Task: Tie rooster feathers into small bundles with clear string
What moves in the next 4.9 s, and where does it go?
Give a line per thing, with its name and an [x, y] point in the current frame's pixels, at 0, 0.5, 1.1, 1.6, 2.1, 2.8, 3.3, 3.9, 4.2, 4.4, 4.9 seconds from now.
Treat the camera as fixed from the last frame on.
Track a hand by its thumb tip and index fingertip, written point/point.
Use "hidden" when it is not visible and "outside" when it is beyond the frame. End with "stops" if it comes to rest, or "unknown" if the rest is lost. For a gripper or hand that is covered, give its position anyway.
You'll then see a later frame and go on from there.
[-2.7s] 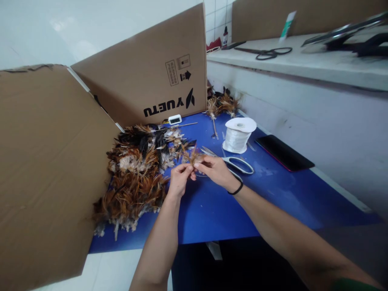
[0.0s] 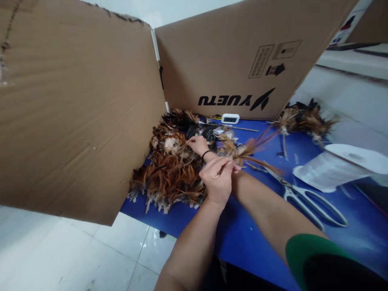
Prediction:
bundle of brown rooster feathers: [244, 154] [245, 153] [246, 155] [242, 152] [240, 150] [240, 150] [239, 151] [214, 145] [232, 149] [242, 153] [254, 158]
brown feather with white fluff: hidden hidden hidden hidden hidden [182, 137] [190, 135] [224, 136] [252, 150] [261, 158] [259, 164]
left hand: [233, 160]/[235, 160] [235, 160]/[237, 160] [237, 162]/[239, 160] [234, 160]/[235, 159] [229, 157]/[233, 161] [228, 157]/[231, 159] [229, 157]/[231, 159] [220, 152]/[218, 153] [237, 159]/[233, 161] [246, 164]/[240, 166] [255, 170]/[249, 171]
right hand: [186, 141]/[188, 144] [197, 132]/[198, 135] [197, 144]/[192, 142] [182, 144]/[184, 145] [172, 142]/[174, 143] [182, 136]/[184, 137] [191, 131]/[190, 133] [223, 137]/[224, 138] [253, 150]/[253, 149] [262, 157]/[261, 156] [261, 166]/[260, 165]

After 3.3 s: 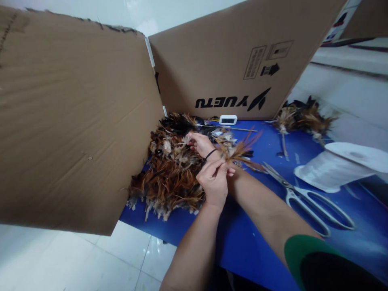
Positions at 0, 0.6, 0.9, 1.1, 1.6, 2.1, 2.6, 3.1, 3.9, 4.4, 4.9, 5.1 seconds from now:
bundle of brown rooster feathers: [236, 154] [212, 149] [230, 153] [240, 156] [253, 161] [262, 169] [266, 172] [269, 175] [272, 174] [247, 160] stops
small pale downy feather: hidden [249, 196] [249, 196] [249, 196] [249, 196] [249, 196] [249, 196] [249, 196] [249, 196] [249, 196] [245, 195] [252, 185]
brown feather with white fluff: [187, 139] [221, 140] [250, 153] [259, 162] [257, 167] hidden hidden hidden hidden hidden hidden hidden
left hand: [226, 162]/[229, 163] [218, 156]/[216, 157] [235, 163]/[232, 165] [244, 167]/[239, 169] [254, 173]/[249, 175] [266, 183]/[257, 186] [263, 183]/[256, 184] [259, 181]/[257, 181] [257, 181]/[257, 181] [250, 171]/[244, 171] stops
right hand: [189, 135]/[188, 137] [220, 141]/[222, 141] [251, 154]/[251, 152] [260, 160]/[259, 159] [260, 169]/[259, 168] [271, 185]/[265, 182] [271, 182]/[267, 182] [265, 182]/[267, 184] [275, 176]/[275, 180] [263, 195]/[257, 196] [256, 197]/[251, 200] [260, 190]/[258, 190]

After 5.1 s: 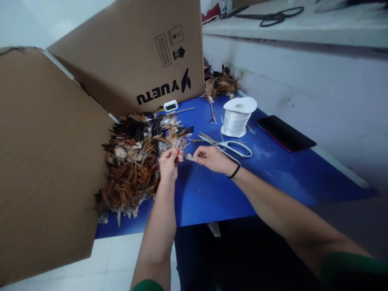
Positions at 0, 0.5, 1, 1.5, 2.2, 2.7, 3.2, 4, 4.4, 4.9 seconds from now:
bundle of brown rooster feathers: [176, 141] [185, 144] [188, 147] [188, 147] [186, 146] [190, 148] [189, 147] [167, 142] [173, 144] [181, 143]
small pale downy feather: [190, 158] [189, 148] [191, 152] [190, 154] hidden hidden hidden hidden hidden hidden
left hand: [179, 148]/[179, 150] [190, 155]/[190, 158] [193, 160]/[194, 163] [194, 161]/[195, 166] [191, 156]/[190, 161] [194, 159]/[194, 163] [193, 158]/[193, 163] [175, 150]/[176, 154] [178, 151]/[181, 154] [185, 151]/[187, 156]
right hand: [195, 159]/[194, 159] [195, 148]/[196, 149] [193, 154]/[195, 153] [193, 157]/[195, 155] [192, 158]/[194, 152] [193, 156]/[194, 156] [192, 156]/[195, 156] [191, 151]/[191, 145] [183, 149]/[182, 149] [190, 148]/[188, 151]

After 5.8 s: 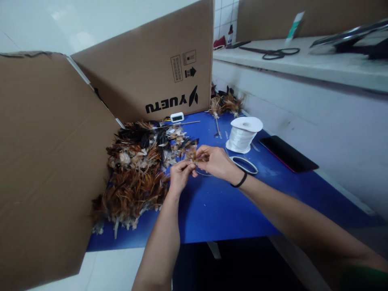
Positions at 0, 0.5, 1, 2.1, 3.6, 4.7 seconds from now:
bundle of brown rooster feathers: [193, 156] [196, 156] [192, 153] [165, 153] [172, 149] [176, 148]
small tan feather: hidden hidden hidden [179, 138] [176, 146] [180, 143]
left hand: [196, 164]/[196, 168] [195, 164]/[196, 167] [194, 164]/[196, 167] [174, 156]/[175, 159] [178, 156]/[179, 159] [178, 156]/[179, 159]

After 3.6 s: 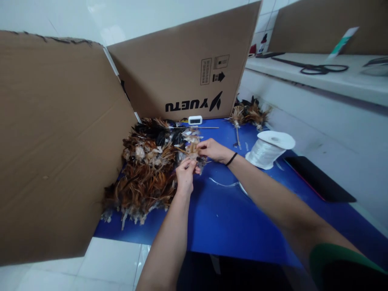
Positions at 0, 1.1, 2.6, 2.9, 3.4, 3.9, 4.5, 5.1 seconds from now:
bundle of brown rooster feathers: [191, 151] [195, 151] [192, 153] [192, 152] [194, 152] [194, 152] [185, 151] [172, 147]
left hand: [197, 159]/[196, 162] [197, 159]/[196, 162] [195, 160]/[194, 162] [194, 160]/[194, 163] [193, 160]/[194, 162] [194, 160]/[194, 164] [189, 158]/[189, 161] [179, 156]/[179, 158]
right hand: [194, 153]/[197, 156] [200, 142]/[204, 145] [194, 155]/[197, 155] [195, 156]/[197, 157] [194, 156]/[196, 158] [192, 157]/[195, 159] [195, 158]/[194, 158] [201, 167]/[200, 170]

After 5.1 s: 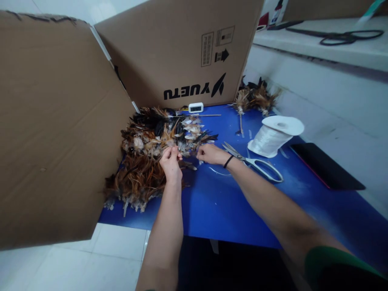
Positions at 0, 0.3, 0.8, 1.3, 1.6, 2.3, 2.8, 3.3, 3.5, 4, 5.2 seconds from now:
bundle of brown rooster feathers: [169, 137] [162, 138] [163, 139] [179, 141] [183, 141] [187, 142] [187, 142] [188, 141] [191, 141] [212, 154] [187, 142]
small grey-brown feather: [196, 155] [196, 155] [194, 157] [191, 144] [190, 144] hidden hidden hidden hidden hidden hidden
left hand: [176, 146]/[177, 148] [171, 145]/[173, 148] [172, 145]/[173, 147] [186, 148]/[186, 150] [192, 151]/[190, 154] [194, 151]/[193, 154] [193, 150]/[193, 153] [193, 150]/[193, 156] [192, 150]/[192, 155] [208, 158]/[206, 164] [198, 153]/[192, 158]
right hand: [200, 157]/[199, 160] [195, 157]/[193, 156] [193, 157]/[195, 158] [193, 144]/[196, 143] [191, 144]/[194, 143] [192, 147]/[193, 147] [192, 147]/[193, 148] [192, 148]/[192, 148] [191, 150]/[193, 147] [218, 164]/[219, 162] [223, 172]/[224, 174]

